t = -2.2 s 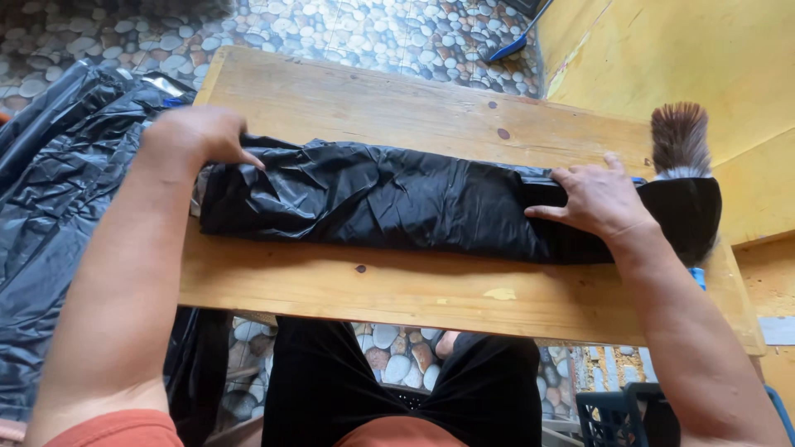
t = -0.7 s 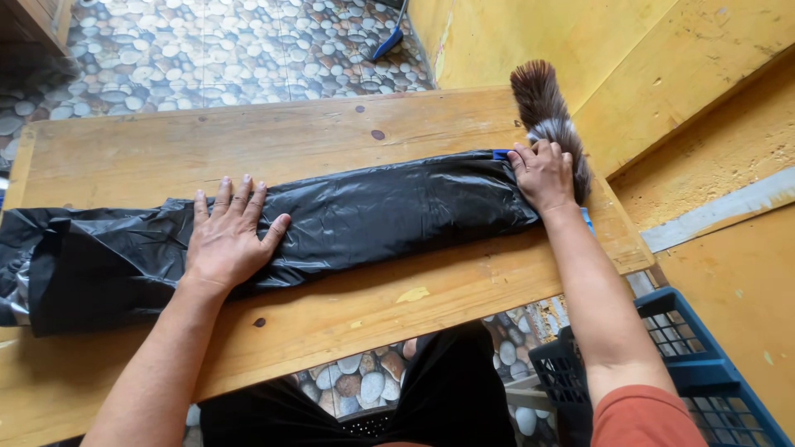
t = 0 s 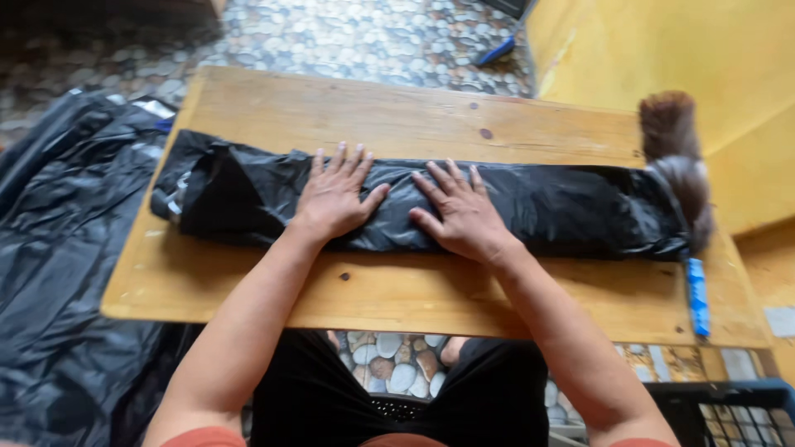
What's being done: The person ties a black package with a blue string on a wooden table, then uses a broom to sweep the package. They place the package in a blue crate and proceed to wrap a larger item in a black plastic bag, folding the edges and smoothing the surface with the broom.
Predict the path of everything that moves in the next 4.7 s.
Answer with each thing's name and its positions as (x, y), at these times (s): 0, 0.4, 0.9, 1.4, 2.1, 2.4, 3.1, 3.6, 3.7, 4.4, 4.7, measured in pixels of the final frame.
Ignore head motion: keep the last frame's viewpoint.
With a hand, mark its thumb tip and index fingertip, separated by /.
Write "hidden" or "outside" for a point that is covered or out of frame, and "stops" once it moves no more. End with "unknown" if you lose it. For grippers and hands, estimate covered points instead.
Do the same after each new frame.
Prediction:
folded black plastic sheet with blue trim: (416, 206) (434, 206) (437, 207) (429, 206) (417, 206) (426, 204) (430, 203) (429, 203) (428, 204) (444, 203) (445, 203)
left hand: (388, 190)/(371, 158) (274, 162)/(265, 140) (145, 123)/(127, 100) (326, 209)/(312, 176) (232, 197)/(183, 174) (214, 196)/(155, 184) (236, 187)/(207, 179) (236, 188)/(211, 171) (244, 189)/(222, 166) (266, 208)/(278, 189) (267, 208)/(282, 190)
right hand: (411, 215)/(413, 178) (418, 214)/(420, 178) (419, 213)/(417, 177) (411, 195)/(409, 174) (285, 206)/(275, 181) (239, 201)/(244, 169) (243, 201)/(250, 170) (244, 205)/(251, 173) (247, 205)/(253, 173) (308, 159)/(305, 136) (273, 174)/(263, 142)

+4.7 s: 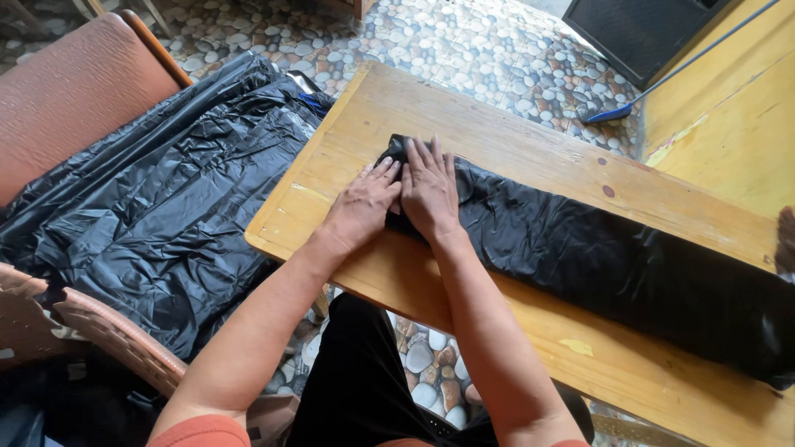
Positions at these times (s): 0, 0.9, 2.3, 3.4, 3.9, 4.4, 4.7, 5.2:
folded black plastic sheet with blue trim: (556, 242) (566, 248) (590, 257) (615, 270) (620, 268) (625, 271) (626, 274) (632, 271)
left hand: (389, 196)/(406, 184) (402, 196)/(378, 177) (446, 233)/(439, 214) (467, 250)/(472, 209) (491, 254)/(490, 237) (495, 247)/(454, 217) (491, 243)/(460, 231) (500, 242)/(481, 215)
right hand: (405, 168)/(407, 138) (404, 171)/(415, 149) (448, 180)/(445, 172) (467, 179)/(484, 177) (489, 196)/(494, 176) (504, 179)/(503, 180) (519, 223)/(524, 194) (513, 224)/(518, 198)

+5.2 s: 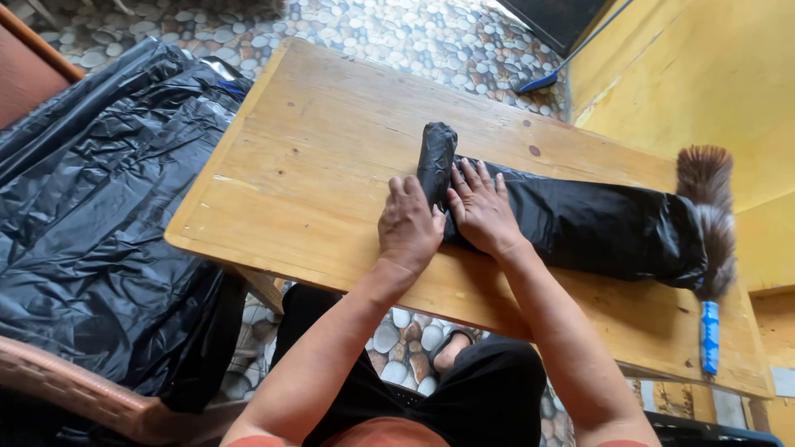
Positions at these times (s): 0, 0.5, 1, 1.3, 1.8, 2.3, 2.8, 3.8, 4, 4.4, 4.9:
folded black plastic sheet with blue trim: (556, 221) (573, 224) (571, 225) (564, 235) (556, 232) (552, 232) (536, 227) stops
left hand: (437, 210)/(415, 186) (487, 230)/(476, 203) (485, 232)/(481, 190) (485, 233)/(485, 179) (489, 205)/(492, 177) (503, 218)/(524, 210) (489, 231)/(501, 209) (528, 227)/(536, 213) (531, 233)/(536, 213) stops
right hand: (448, 192)/(451, 167) (481, 173)/(495, 143) (480, 190)/(475, 160) (515, 191)/(529, 162) (558, 213)/(569, 193) (577, 208)/(574, 190) (580, 206)/(598, 214) (600, 195)/(603, 221) (632, 203)/(630, 226) (674, 278)/(680, 296) (642, 242)/(644, 249)

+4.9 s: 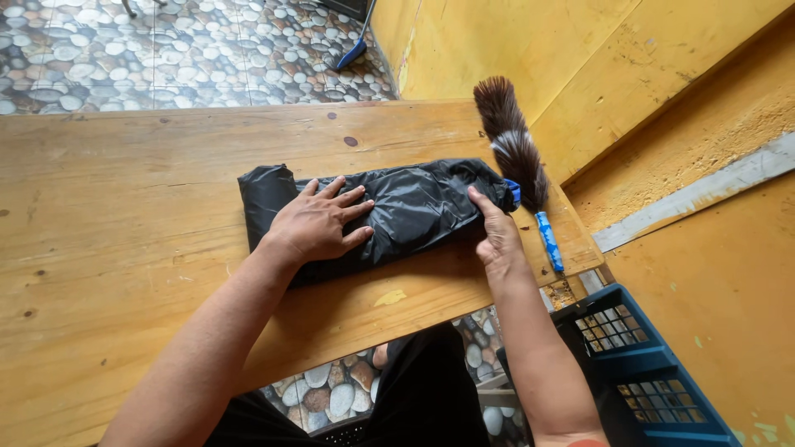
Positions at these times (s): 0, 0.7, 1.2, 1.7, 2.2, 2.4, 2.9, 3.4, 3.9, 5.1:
folded black plastic sheet with blue trim: (376, 215) (357, 222) (354, 221) (352, 221) (351, 219) (352, 218) (357, 220) (356, 221) stops
left hand: (372, 230)/(373, 205) (373, 231)/(374, 205) (373, 232)/(374, 206) (372, 231)/(374, 205) (374, 232)/(375, 204) (374, 231)/(375, 204) (373, 232)/(374, 206) (374, 232)/(375, 205) (369, 236)/(400, 208) (369, 239)/(397, 216)
right hand: (472, 190)/(477, 193) (454, 215)/(447, 183) (434, 199)/(437, 194) (425, 205)/(424, 183) (428, 205)/(425, 186) (439, 191)/(434, 186) (439, 196)/(462, 191) (438, 194)/(457, 190) (427, 189)/(427, 184) (415, 197)/(410, 183)

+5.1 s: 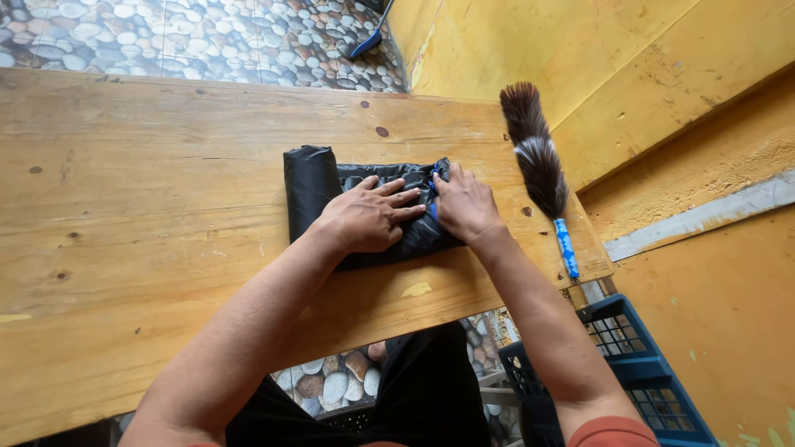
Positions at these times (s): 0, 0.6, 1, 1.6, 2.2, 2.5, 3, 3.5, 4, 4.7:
folded black plastic sheet with blue trim: (375, 211) (372, 211) (377, 208) (379, 210) (367, 210) (363, 212) (356, 211) (357, 210) (355, 209) (333, 207)
left hand: (396, 229)/(424, 210) (395, 229)/(424, 206) (396, 229)/(427, 191) (403, 232)/(425, 192) (409, 230)/(402, 210) (406, 220)/(397, 203) (408, 187)/(408, 179) (399, 198)/(401, 180) (387, 188)/(375, 192) (349, 140)/(348, 121)
right hand: (440, 192)/(434, 178) (431, 193)/(433, 181) (437, 204)/(429, 193) (440, 201)/(457, 181) (419, 192)/(403, 183) (424, 206)/(407, 179) (398, 215)/(403, 180) (403, 210)/(422, 192) (395, 211)/(411, 207) (362, 210)/(374, 187)

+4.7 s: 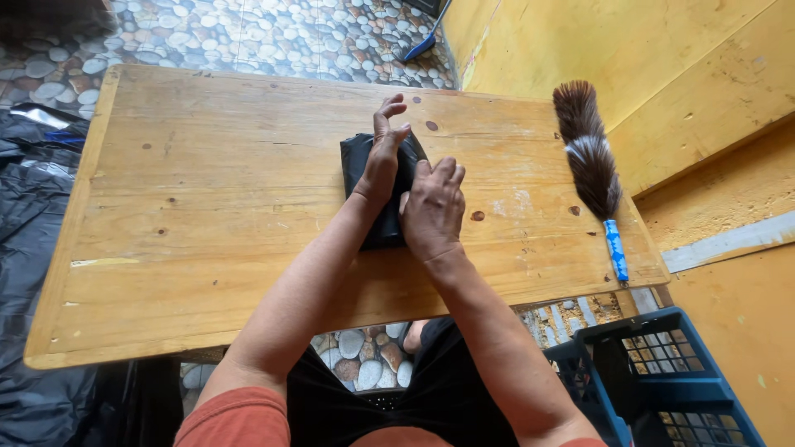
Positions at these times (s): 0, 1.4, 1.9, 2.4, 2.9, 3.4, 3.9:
folded black plastic sheet with blue trim: (385, 189) (383, 183) (387, 177) (384, 176) (389, 152) (396, 143) (398, 164)
left hand: (404, 126)/(405, 109) (345, 145)/(345, 167) (371, 146)/(331, 177) (371, 166)/(329, 158) (368, 145)/(324, 115) (380, 136)/(358, 132) (377, 157)/(359, 151)
right hand: (411, 193)/(424, 171) (384, 236)/(383, 166) (401, 220)/(370, 188) (396, 220)/(372, 187) (454, 130)/(435, 126) (415, 128)/(430, 123) (420, 132)/(431, 130)

